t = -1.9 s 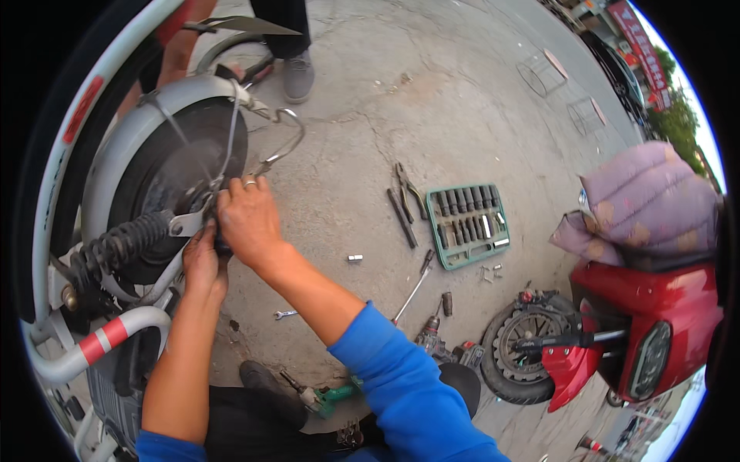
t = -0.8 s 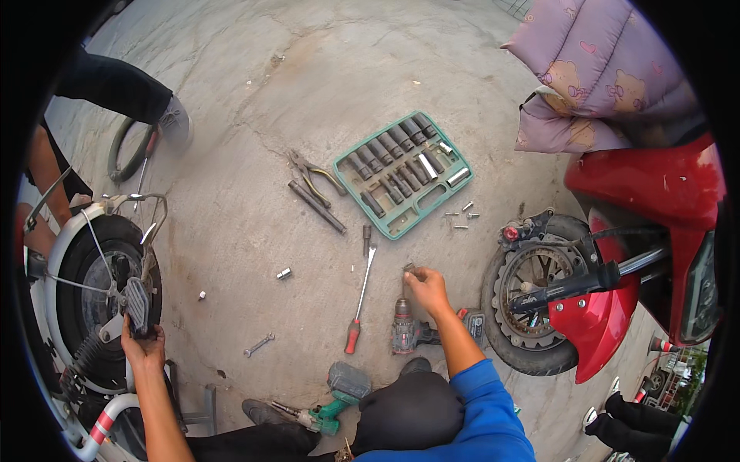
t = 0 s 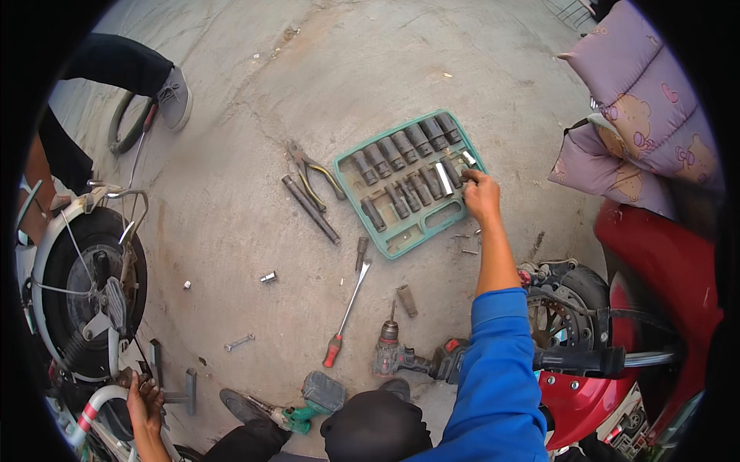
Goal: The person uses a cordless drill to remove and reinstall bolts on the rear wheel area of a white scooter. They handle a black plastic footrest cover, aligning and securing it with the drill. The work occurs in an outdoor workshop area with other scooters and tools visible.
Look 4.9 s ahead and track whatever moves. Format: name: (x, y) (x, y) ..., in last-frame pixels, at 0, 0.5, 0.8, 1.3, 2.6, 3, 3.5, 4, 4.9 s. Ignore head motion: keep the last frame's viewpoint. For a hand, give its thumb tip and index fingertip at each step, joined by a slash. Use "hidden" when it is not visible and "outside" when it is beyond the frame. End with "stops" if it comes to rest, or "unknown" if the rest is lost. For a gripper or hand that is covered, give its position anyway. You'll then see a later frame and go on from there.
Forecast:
green cordless impact wrench: (303, 409) (303, 409) (303, 409) (293, 419) (218, 303) (229, 296) (224, 301) (229, 286) (222, 288)
left hand: (132, 372)/(144, 376) (188, 401)/(182, 403) (191, 400)/(186, 392) (190, 428)/(185, 416) (133, 300)/(144, 292) (135, 302)/(142, 291) (136, 302)/(144, 293) (142, 302)/(149, 293) (136, 304)/(144, 295)
right hand: (470, 179)/(465, 171) (471, 189)/(467, 175) (456, 214)/(465, 196) (321, 418)/(298, 413) (203, 321)/(208, 318) (213, 319)/(212, 302) (204, 311)/(201, 301) (214, 309)/(212, 296) (206, 308)/(203, 292)

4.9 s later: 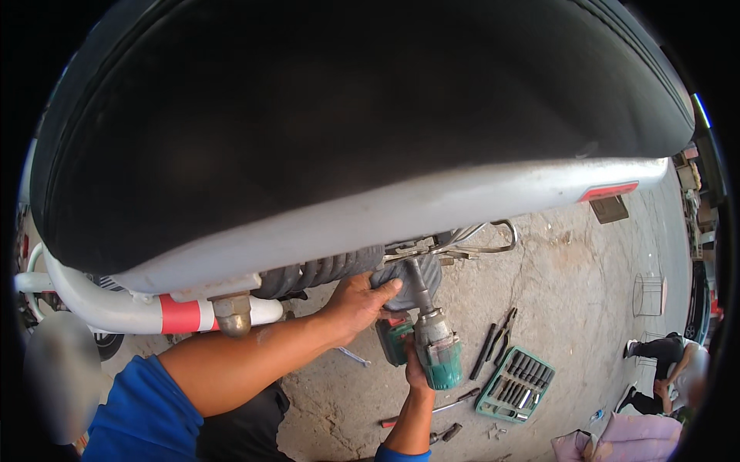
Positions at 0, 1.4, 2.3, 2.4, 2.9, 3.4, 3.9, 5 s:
green cordless impact wrench: (431, 344) (426, 424) (417, 393) (420, 390) (409, 388) (404, 379) (405, 362) (398, 346)
left hand: (400, 282)/(403, 280) (409, 344)/(419, 330) (407, 305)/(406, 302) (409, 312)/(410, 310) (397, 326)/(400, 320) (382, 301)/(383, 300) (388, 280)/(393, 280) (388, 267)/(392, 266)
right hand: (406, 339)/(413, 325) (418, 415)/(404, 418) (396, 391)/(409, 381) (393, 392)/(408, 378) (378, 389)/(396, 373) (385, 367)/(394, 360) (378, 352)/(391, 344) (367, 339)/(377, 328)

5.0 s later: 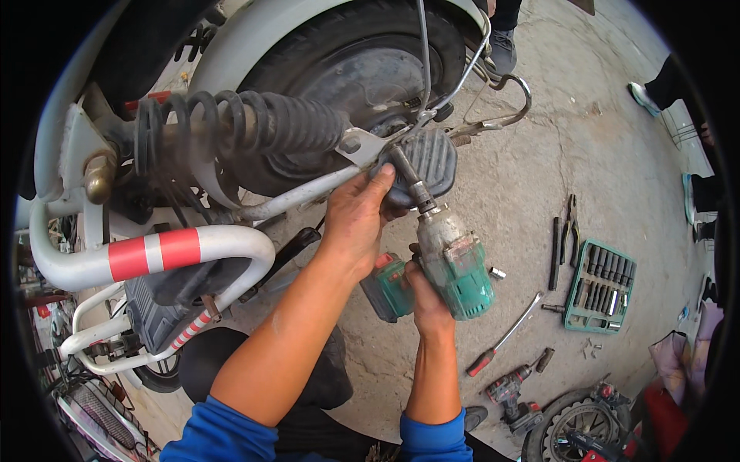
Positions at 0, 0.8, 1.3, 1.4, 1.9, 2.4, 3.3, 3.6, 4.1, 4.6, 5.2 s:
green cordless impact wrench: (446, 263) (459, 261) (461, 259) (461, 260) (459, 263) (467, 259) (470, 261) (473, 250) (481, 248) (497, 256) (449, 251)
right hand: (406, 265)/(415, 250) (420, 263)/(433, 240) (421, 264)/(437, 239) (420, 265)/(438, 238) (415, 259)/(437, 234) (429, 255)/(444, 234) (434, 257)/(444, 235) (438, 253)/(448, 228) (448, 240)/(451, 225) (467, 250)/(475, 230) (423, 257)/(428, 246)

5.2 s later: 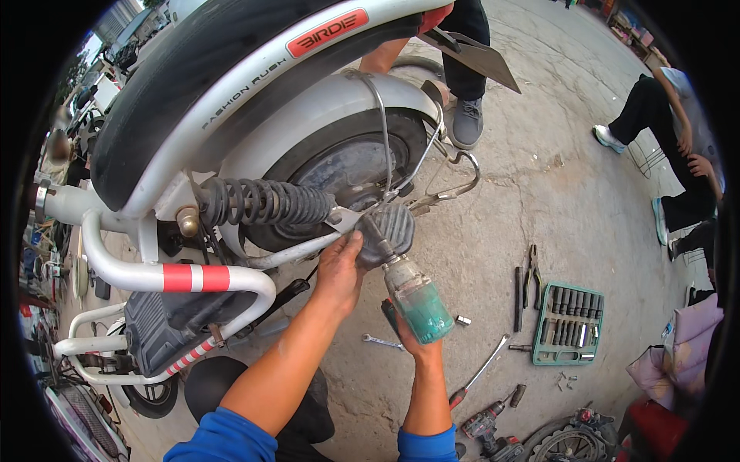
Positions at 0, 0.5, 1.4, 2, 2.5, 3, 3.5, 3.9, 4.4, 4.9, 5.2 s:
green cordless impact wrench: (415, 300) (408, 305) (447, 319) (482, 352) (456, 335) (452, 337) (456, 352) (443, 382) (340, 434) (345, 440) outside
red and gray cordless drill: (487, 432) (487, 432) (487, 432) (487, 432) (487, 432) (487, 432) (487, 432) (487, 432) (487, 432) (473, 430) (474, 443)
small silver wrench: (382, 342) (382, 342) (382, 342) (390, 342) (387, 344) (409, 353) (432, 353) stops
left hand: (359, 232)/(370, 223) (362, 234)/(373, 227) (330, 226)/(350, 229) (364, 339)/(366, 328) (358, 338)/(359, 332) (393, 355)/(389, 350) (409, 369)/(409, 364) (426, 417)/(419, 398) (362, 442)/(355, 441) (368, 457)/(362, 452) outside
right hand: (393, 306)/(397, 296) (378, 307)/(385, 297) (422, 325)/(428, 315) (465, 355)/(472, 349) (445, 351)/(452, 351) (439, 352)/(448, 353) (445, 360)/(450, 358) (422, 403)/(445, 386) (458, 440)/(484, 417) (467, 449)/(490, 426) (464, 461)/(480, 447)

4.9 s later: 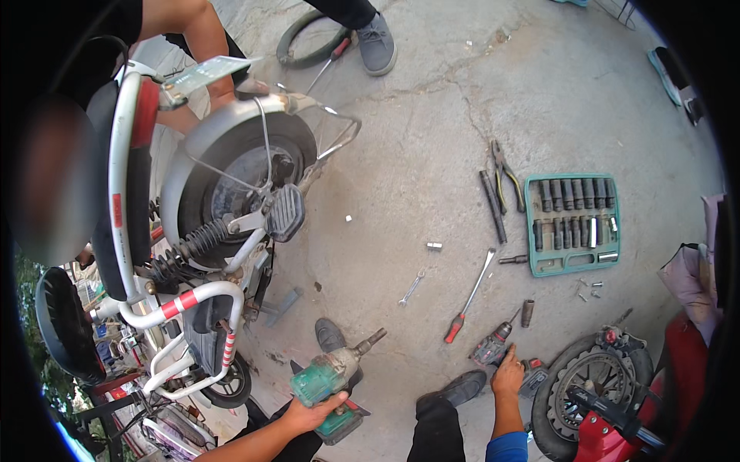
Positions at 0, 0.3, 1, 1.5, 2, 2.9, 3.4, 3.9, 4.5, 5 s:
green cordless impact wrench: (326, 383) (293, 429) (236, 417) (304, 340) (442, 70) outside outside outside (276, 112) (239, 135)
red and gray cordless drill: (499, 352) (483, 373) (632, 236) hidden hidden outside outside (222, 67) (245, 124) (227, 126)
left hand: (346, 396)/(345, 392) (296, 453)/(296, 438) (250, 446)/(248, 436) (333, 380)/(341, 407) (534, 27)/(592, 153) unknown
right hand: (496, 374)/(517, 346) (473, 393)/(495, 375) (617, 278)/(631, 251) unknown

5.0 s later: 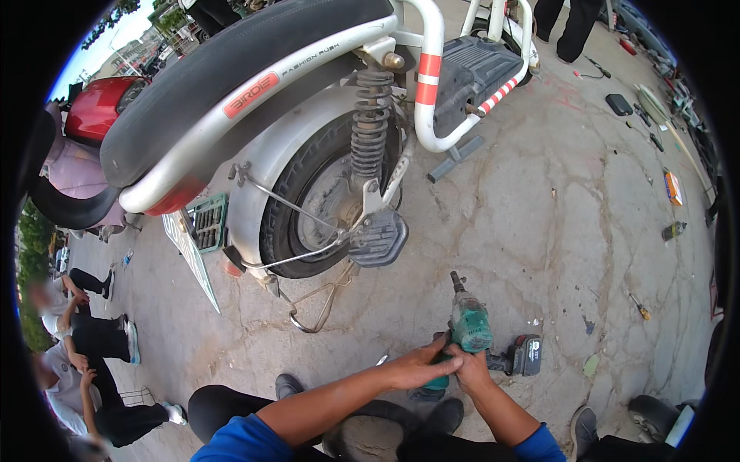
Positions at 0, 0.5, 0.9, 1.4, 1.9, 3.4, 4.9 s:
green cordless impact wrench: (467, 327) (454, 312) (433, 305) (442, 297) (446, 296) stops
left hand: (459, 364)/(448, 342) (344, 243)/(343, 235) (349, 245)/(352, 248) (352, 245)/(356, 244) (353, 244)/(356, 241) (352, 246)/(354, 245) (365, 247)/(356, 239)
right hand: (447, 349)/(447, 336) (427, 323)/(430, 321) (408, 313)/(412, 315) (415, 306)/(417, 297) (420, 305)/(423, 296) (424, 308)/(422, 295) (428, 310)/(428, 296)

